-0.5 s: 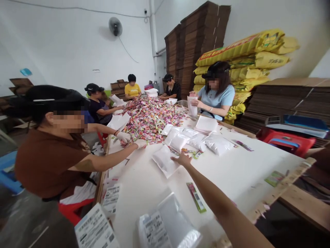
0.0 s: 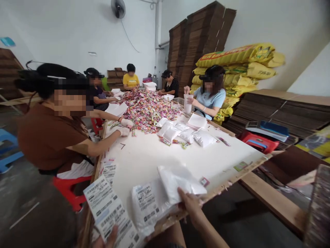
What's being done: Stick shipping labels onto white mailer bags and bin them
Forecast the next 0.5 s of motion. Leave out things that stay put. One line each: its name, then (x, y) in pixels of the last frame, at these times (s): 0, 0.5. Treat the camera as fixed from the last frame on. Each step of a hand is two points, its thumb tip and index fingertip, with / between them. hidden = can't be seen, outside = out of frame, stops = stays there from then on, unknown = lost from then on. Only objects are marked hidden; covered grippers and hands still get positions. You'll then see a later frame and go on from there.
white mailer bag: (179, 181) (180, 192)
right hand: (179, 185)/(180, 199) (138, 247)/(132, 247)

